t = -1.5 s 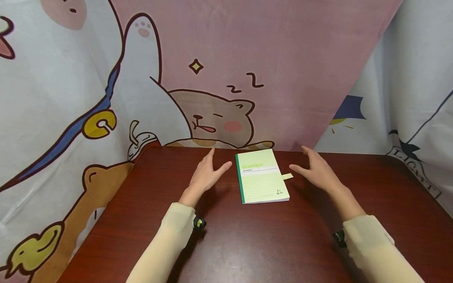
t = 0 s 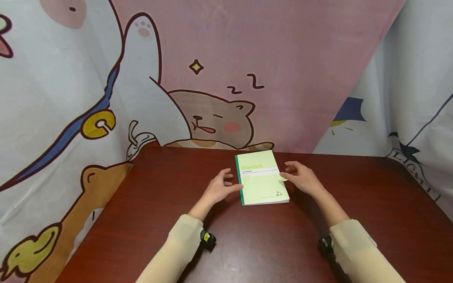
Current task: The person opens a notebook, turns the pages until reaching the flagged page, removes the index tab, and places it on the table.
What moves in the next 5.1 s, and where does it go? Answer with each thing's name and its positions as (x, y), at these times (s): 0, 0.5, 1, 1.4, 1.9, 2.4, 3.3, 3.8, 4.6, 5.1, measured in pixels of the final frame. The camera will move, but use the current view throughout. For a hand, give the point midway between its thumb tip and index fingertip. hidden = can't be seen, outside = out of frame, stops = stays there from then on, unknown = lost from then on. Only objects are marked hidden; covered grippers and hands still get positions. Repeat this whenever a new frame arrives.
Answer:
light green notebook with lined pages: (262, 178) (261, 177) (261, 176) (262, 174) (261, 173) (260, 174) (258, 174) (257, 175) (256, 176) (252, 175)
left hand: (241, 177) (247, 181) (247, 180) (247, 179) (245, 177) (248, 176) (253, 171) (250, 167) (239, 164) (229, 165)
right hand: (289, 169) (286, 177) (287, 177) (288, 172) (285, 165) (280, 163) (265, 167) (256, 169) (257, 170) (267, 168)

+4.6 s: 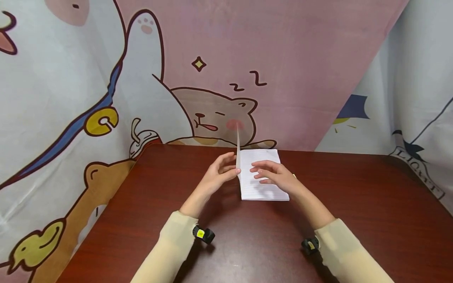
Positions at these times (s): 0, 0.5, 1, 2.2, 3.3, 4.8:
light green notebook with lined pages: (258, 174) (254, 172) (250, 172) stops
left hand: (241, 162) (232, 162) (219, 161) (208, 171) (211, 178) (211, 176)
right hand: (260, 168) (269, 166) (278, 162) (292, 161) (293, 166) (290, 162)

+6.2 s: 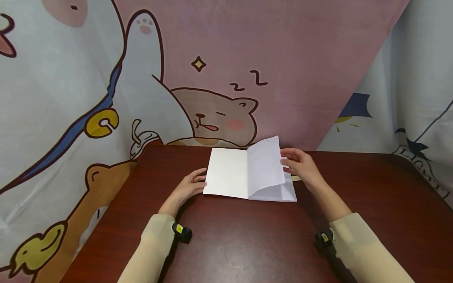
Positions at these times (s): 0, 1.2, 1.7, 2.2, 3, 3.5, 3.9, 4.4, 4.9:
right hand: (286, 155) (276, 153) (272, 152) (268, 151) (273, 147) (281, 145) (286, 146) (291, 148) (295, 149)

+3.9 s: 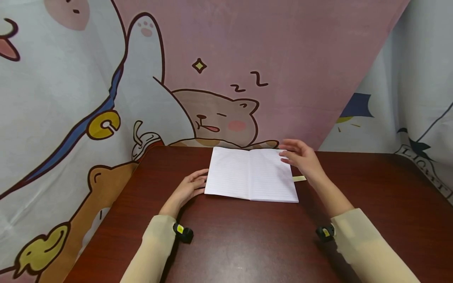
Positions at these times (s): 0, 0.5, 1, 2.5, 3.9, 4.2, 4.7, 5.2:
right hand: (287, 146) (292, 149) (296, 149) (297, 155) (294, 163) (294, 161) (293, 157) (293, 157)

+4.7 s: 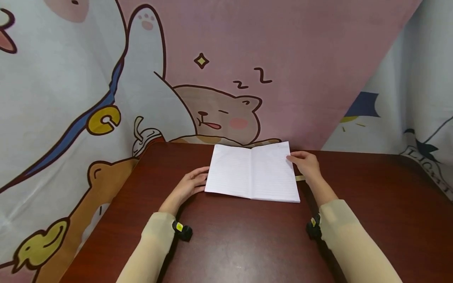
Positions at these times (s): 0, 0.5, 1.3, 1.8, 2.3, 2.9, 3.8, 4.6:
right hand: (296, 156) (296, 156) (291, 155) (287, 158) (284, 160) (278, 167) (270, 170) (266, 171)

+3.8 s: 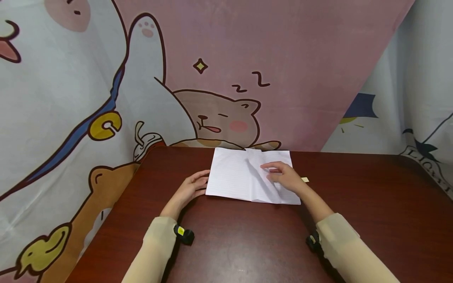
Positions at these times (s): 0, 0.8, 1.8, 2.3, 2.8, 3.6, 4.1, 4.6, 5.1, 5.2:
right hand: (270, 172) (266, 173) (259, 169) (264, 166) (271, 163) (283, 161) (289, 160) (293, 160) stops

